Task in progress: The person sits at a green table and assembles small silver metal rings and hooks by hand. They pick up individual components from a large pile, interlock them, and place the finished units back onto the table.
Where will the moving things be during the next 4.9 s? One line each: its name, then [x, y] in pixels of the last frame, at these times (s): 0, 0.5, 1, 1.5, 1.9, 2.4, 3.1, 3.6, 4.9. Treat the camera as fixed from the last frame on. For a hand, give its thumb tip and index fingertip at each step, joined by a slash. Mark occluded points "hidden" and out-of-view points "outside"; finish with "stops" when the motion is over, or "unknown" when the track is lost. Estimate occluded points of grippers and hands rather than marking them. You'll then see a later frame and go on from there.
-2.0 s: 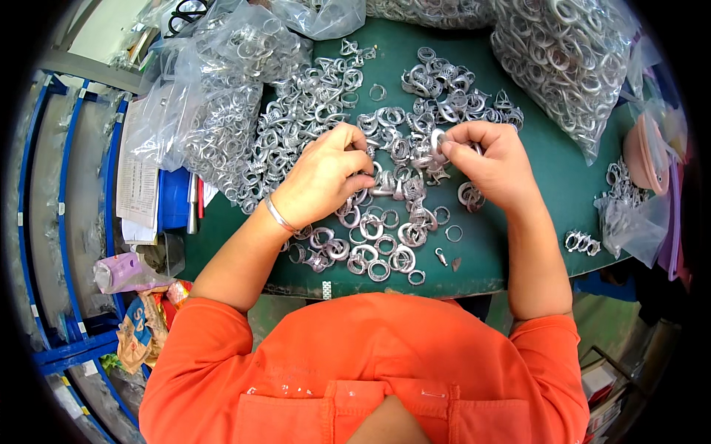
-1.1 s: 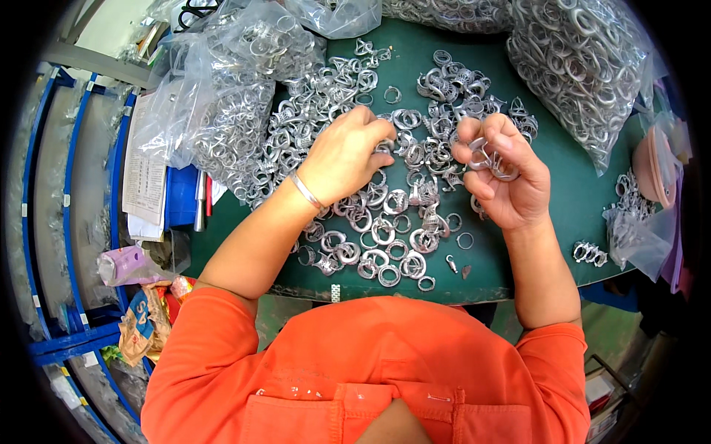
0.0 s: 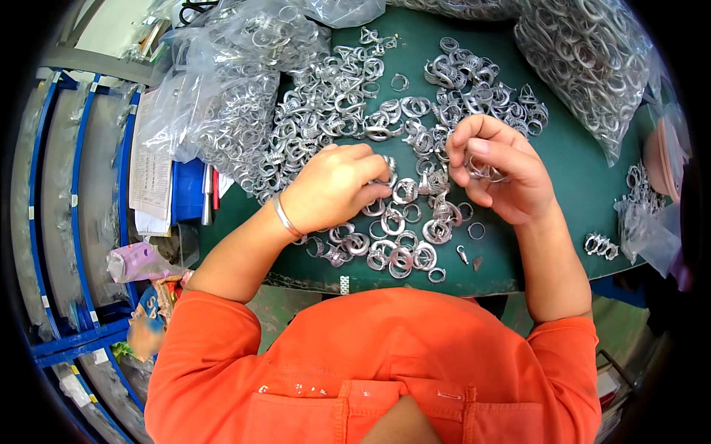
stack of printed papers: [151, 166] [151, 166] [151, 166] [151, 166] [151, 166] [151, 166] [151, 166] [151, 166] [133, 172]
small cluster of silver rings: [484, 169] [520, 155] [520, 155] [520, 155] [520, 155] [520, 155] [520, 155] [520, 155] hidden
handful of thick silver rings: [400, 259] [400, 259] [400, 259] [400, 259] [400, 259] [410, 253] [626, 93] hidden hidden
thick silver ring: hidden hidden [386, 164] [386, 159] [368, 148] hidden hidden hidden hidden
left hand: [379, 189]/[379, 178] [392, 200]/[399, 180] [351, 126]/[345, 117] [374, 166]/[380, 145] [355, 150]/[360, 138] [382, 231]/[386, 213] [401, 230]/[407, 214] [399, 238]/[404, 230] [157, 247]/[149, 243]
right hand: [470, 144]/[454, 144] [453, 218]/[453, 208] [455, 224]/[439, 197] [440, 187]/[428, 162] [428, 212]/[422, 195] [433, 261]/[434, 239] [590, 56]/[595, 45] unknown

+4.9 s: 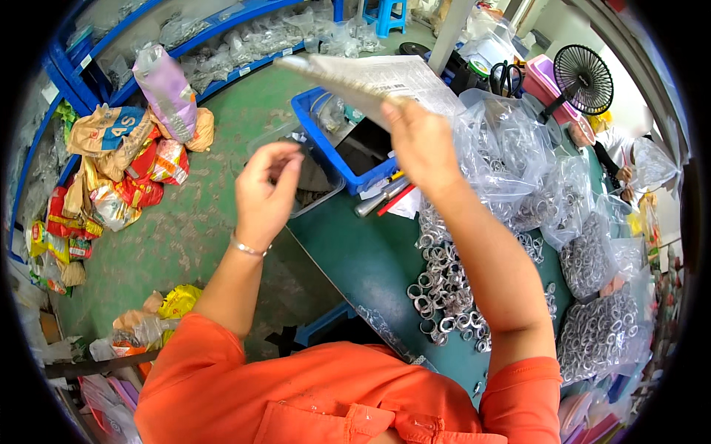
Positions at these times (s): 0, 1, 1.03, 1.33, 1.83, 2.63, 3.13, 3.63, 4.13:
stack of printed papers: [372, 87] [390, 66] [389, 66] [384, 69] [377, 74] [387, 70] [400, 80] [407, 77] [409, 83]
left hand: [299, 162]/[296, 147] [391, 147]/[368, 106] [391, 146]/[368, 105] [388, 148]/[366, 103] [398, 148]/[371, 103] [338, 104]/[333, 99] [377, 75]/[397, 47] [374, 64]/[381, 47] [358, 71]/[361, 59]
right hand: [388, 109]/[396, 116] [432, 79]/[432, 96] [431, 79]/[432, 95] [427, 81]/[430, 99] [424, 84]/[427, 96] [432, 76]/[434, 90] [431, 84]/[434, 86] [442, 286]/[443, 273] [454, 403]/[447, 404]

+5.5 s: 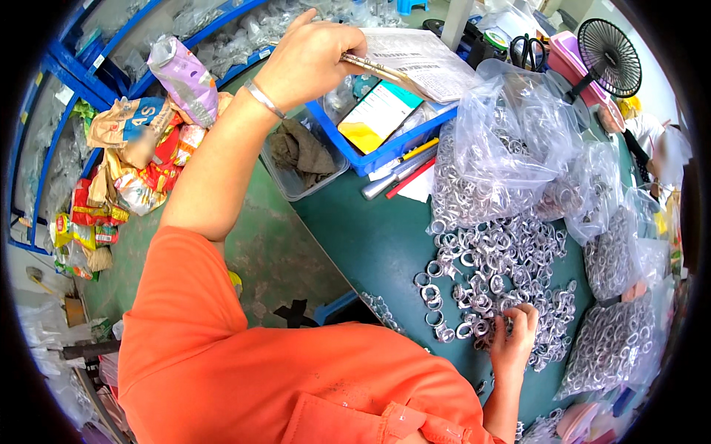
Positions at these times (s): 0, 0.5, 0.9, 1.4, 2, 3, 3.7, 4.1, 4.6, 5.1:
stack of printed papers: [405, 62] [407, 89] stops
wide patterned silver ring: hidden [517, 317] [512, 330] [504, 342] [594, 248] hidden hidden hidden hidden hidden
interlocked silver rings: hidden hidden hidden hidden hidden [523, 308] [509, 324] [506, 328] stops
left hand: [349, 62]/[353, 53] [370, 153]/[385, 123] [450, 326]/[486, 308] [500, 337]/[503, 332] [484, 344]/[497, 334] [514, 324]/[527, 288] [505, 320]/[515, 320] stops
right hand: [503, 321]/[510, 313] [514, 329]/[529, 309] [503, 340]/[520, 328] [505, 339]/[507, 332] [589, 239]/[596, 225] [537, 318]/[539, 311] [508, 330]/[507, 331] [508, 331]/[510, 336] [507, 336]/[515, 337] [506, 339]/[510, 344]

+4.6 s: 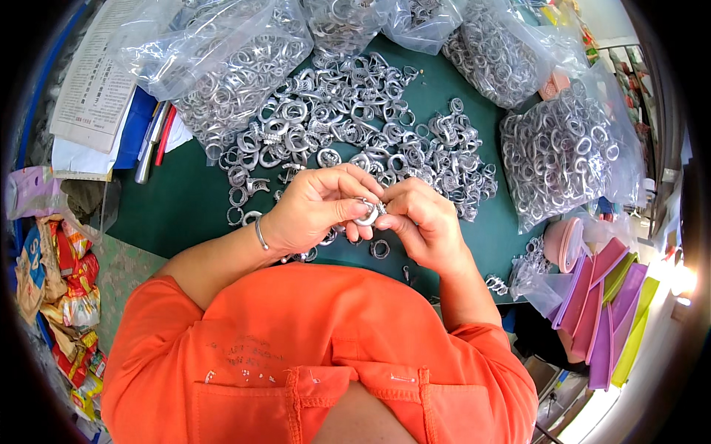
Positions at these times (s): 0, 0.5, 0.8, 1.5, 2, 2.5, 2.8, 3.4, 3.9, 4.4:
tangled silver rings: hidden hidden hidden [356, 169] [363, 176] [363, 176] [372, 182] [375, 199] hidden hidden
left hand: [361, 204]/[371, 203] [359, 204]/[371, 205] [359, 208]/[368, 207] [342, 188]/[353, 160] [366, 171]/[373, 164] [360, 170]/[373, 158] [364, 189]/[376, 157] [365, 212]/[381, 177] [275, 138]/[273, 119] [306, 149]/[313, 142]
right hand: [379, 219]/[389, 215] [376, 225]/[388, 227] [372, 225]/[383, 233] [437, 143]/[435, 143] [371, 202]/[378, 174] [378, 194]/[387, 182] [384, 202]/[397, 174] [388, 210]/[396, 193] [449, 151]/[452, 148] [432, 136]/[431, 127]

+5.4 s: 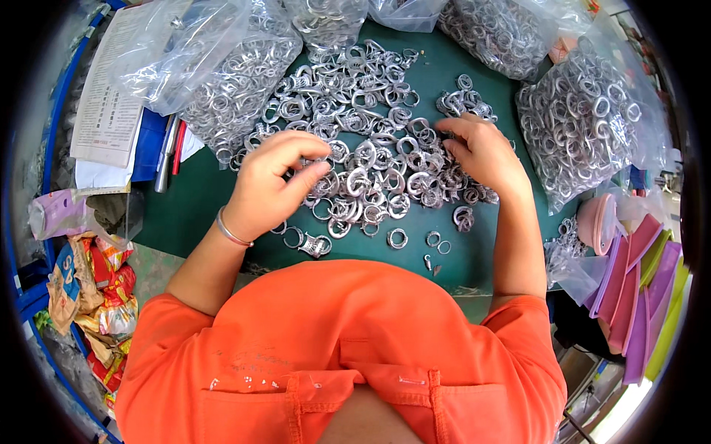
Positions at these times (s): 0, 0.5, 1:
left hand: [324, 174]/[329, 153] [333, 173]/[328, 166] [364, 235]/[380, 220]
right hand: [451, 140]/[442, 130] [492, 160]/[487, 147] [432, 240]/[434, 226]

